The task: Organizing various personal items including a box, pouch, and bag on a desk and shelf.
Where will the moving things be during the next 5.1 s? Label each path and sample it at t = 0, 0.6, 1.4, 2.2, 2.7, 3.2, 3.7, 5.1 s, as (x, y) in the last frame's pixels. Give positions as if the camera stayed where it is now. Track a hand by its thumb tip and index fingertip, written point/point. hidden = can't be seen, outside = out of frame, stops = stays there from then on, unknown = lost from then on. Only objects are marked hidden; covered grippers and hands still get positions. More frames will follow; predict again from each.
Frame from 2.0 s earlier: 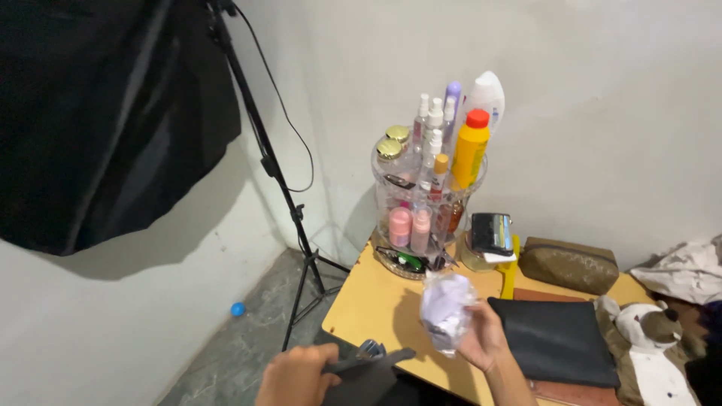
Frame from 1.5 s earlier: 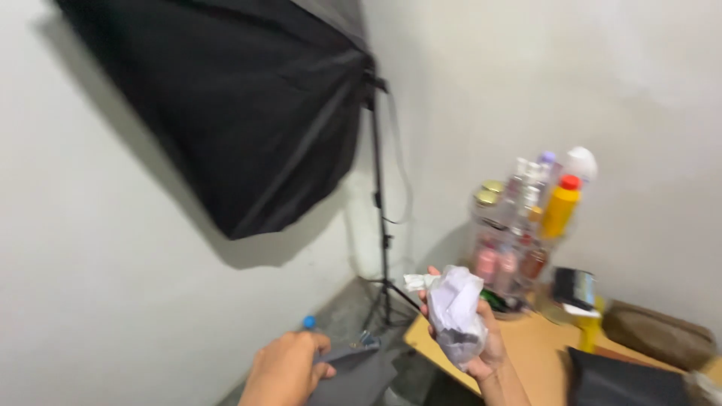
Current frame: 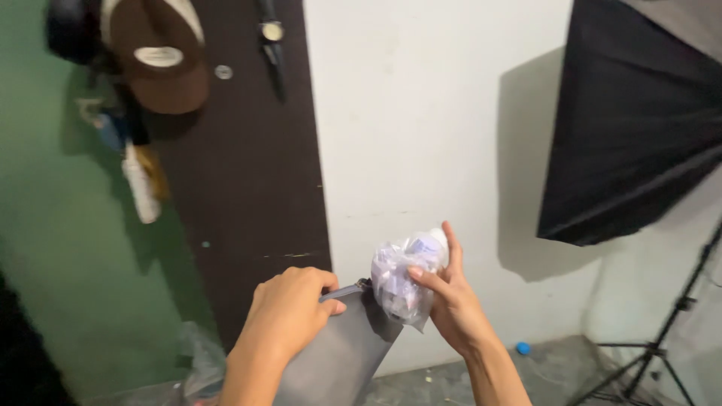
gray zippered pouch: (336, 352) (204, 301) outside outside outside outside outside outside
knotted clear plastic bag of items: (406, 276) (185, 215) outside outside outside outside outside outside
left hand: (343, 310)/(331, 302) (199, 265)/(193, 254) outside outside outside outside outside outside
right hand: (416, 268)/(444, 224) (263, 220)/(265, 214) (80, 190)/(79, 192) outside outside outside outside outside

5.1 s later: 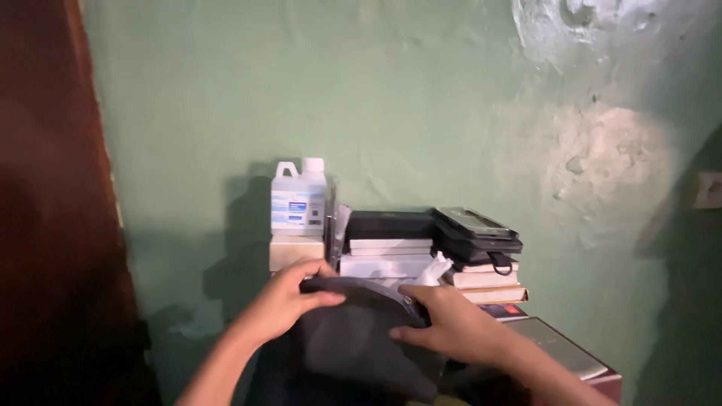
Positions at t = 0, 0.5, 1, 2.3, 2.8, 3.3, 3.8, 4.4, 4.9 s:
gray zippered pouch: (363, 341) (373, 340) (416, 345) (429, 349) (420, 316) (385, 307) (400, 312) (425, 345) (410, 312)
left hand: (339, 302)/(332, 288) (381, 286)/(336, 282) (411, 306)/(376, 286) (400, 311)/(426, 274) (380, 315)/(359, 258) (372, 335)/(310, 261) (379, 280)/(339, 285) (415, 319)/(375, 312) (403, 333)/(368, 315)
right hand: (392, 342)/(391, 299) (392, 382)/(410, 325) outside/(463, 402) (456, 349)/(426, 304) (441, 313)/(441, 266) (413, 290)/(414, 270) (417, 294)/(431, 272) outside (496, 404)/(465, 360)

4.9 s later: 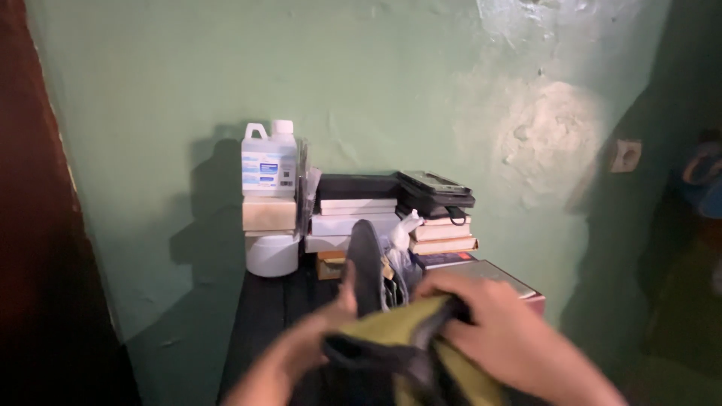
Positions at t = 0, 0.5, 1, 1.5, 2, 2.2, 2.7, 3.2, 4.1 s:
gray zippered pouch: (372, 271) (399, 283) (373, 282) (388, 275) (422, 268) (422, 272) stops
knotted clear plastic bag of items: (400, 248) (400, 248) (400, 248) (392, 234) (395, 184) (385, 180) (338, 242) (351, 260) (347, 280)
olive-yellow cloth with dark edging: (412, 350) (329, 366) stops
left hand: (367, 288)/(333, 276) (412, 237)/(346, 160) (384, 296)/(327, 257) (391, 297)/(346, 263) (455, 292)/(424, 262) (473, 304)/(395, 255) (348, 289)/(306, 254) (354, 290)/(330, 260) (332, 295)/(300, 245)
right hand: (445, 334)/(420, 300) (421, 387)/(397, 319) (457, 288)/(450, 264) (396, 207)/(400, 206) (392, 170)/(392, 149) (380, 164)/(388, 141) (340, 221)/(334, 204) (360, 251)/(354, 233) (369, 256)/(366, 240)

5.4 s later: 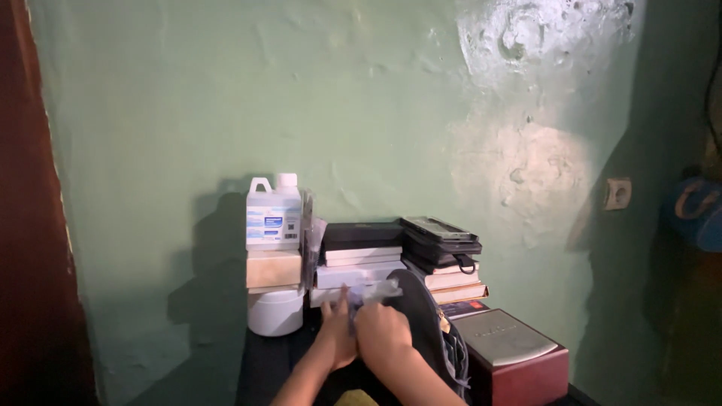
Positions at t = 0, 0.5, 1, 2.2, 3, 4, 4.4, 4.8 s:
gray zippered pouch: (429, 329) (429, 329) (411, 355) (427, 369) (427, 369) hidden hidden hidden
knotted clear plastic bag of items: (368, 299) (364, 308) (373, 312) (365, 337) (365, 337) hidden hidden hidden
left hand: (360, 338)/(343, 284) (354, 334)/(348, 292) (349, 333)/(360, 291) (331, 306)/(306, 282) (621, 315)/(570, 264) unknown
right hand: (368, 328)/(369, 330) (377, 284)/(387, 267) (392, 293)/(404, 267) (426, 246)/(429, 246) (642, 304)/(646, 274) unknown

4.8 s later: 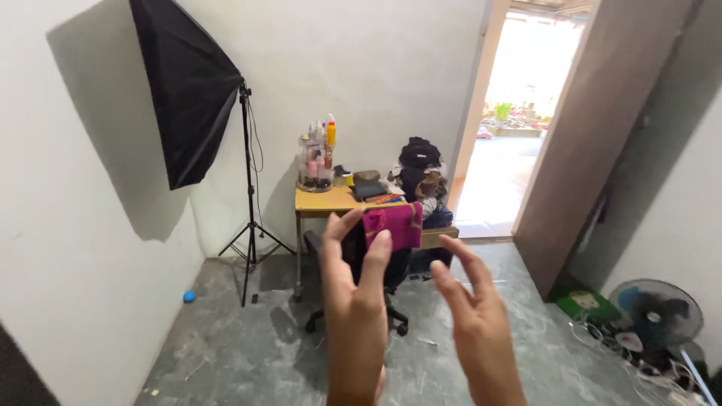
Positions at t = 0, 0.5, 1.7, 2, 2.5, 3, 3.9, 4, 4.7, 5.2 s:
flat black leather pouch: (369, 189) (369, 189) (369, 189) (369, 189) (369, 189) (363, 197) (369, 176) stops
tan scribbled notebook: hidden hidden (377, 204) (377, 204) (377, 204) (367, 236) (365, 217) (358, 215) (318, 213) (331, 237)
left hand: (379, 235)/(363, 210) (395, 153)/(388, 147) (396, 137)/(390, 137) (383, 137)/(376, 137) (364, 192)/(353, 199) (354, 234)/(345, 244) (352, 216)/(350, 220) (349, 217)/(346, 220) (317, 226)/(312, 232) (329, 243)/(327, 253)
right hand: (440, 268)/(442, 241) (452, 183)/(450, 176) (431, 143)/(426, 144) (421, 146)/(419, 148) (382, 195)/(382, 198) (371, 212)/(372, 213) (378, 194)/(373, 200) (380, 194)/(376, 199) (370, 211)/(368, 207) (365, 277)/(358, 280)

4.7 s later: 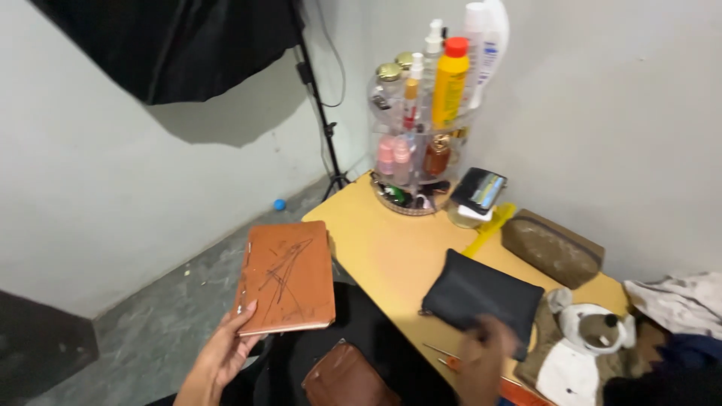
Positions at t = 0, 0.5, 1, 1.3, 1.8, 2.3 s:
tan scribbled notebook: (287, 277) (262, 342) (256, 338) (241, 329) outside outside
brown leather bag: (347, 378) (347, 378) (340, 401) (321, 376) (232, 269) outside
left hand: (250, 305)/(256, 301) (223, 361)/(220, 368) (224, 354)/(221, 357) (205, 358)/(210, 355) outside outside
right hand: (474, 335)/(486, 320) outside/(393, 385) outside/(392, 401) (365, 385)/(366, 365) (320, 265)/(308, 255) outside

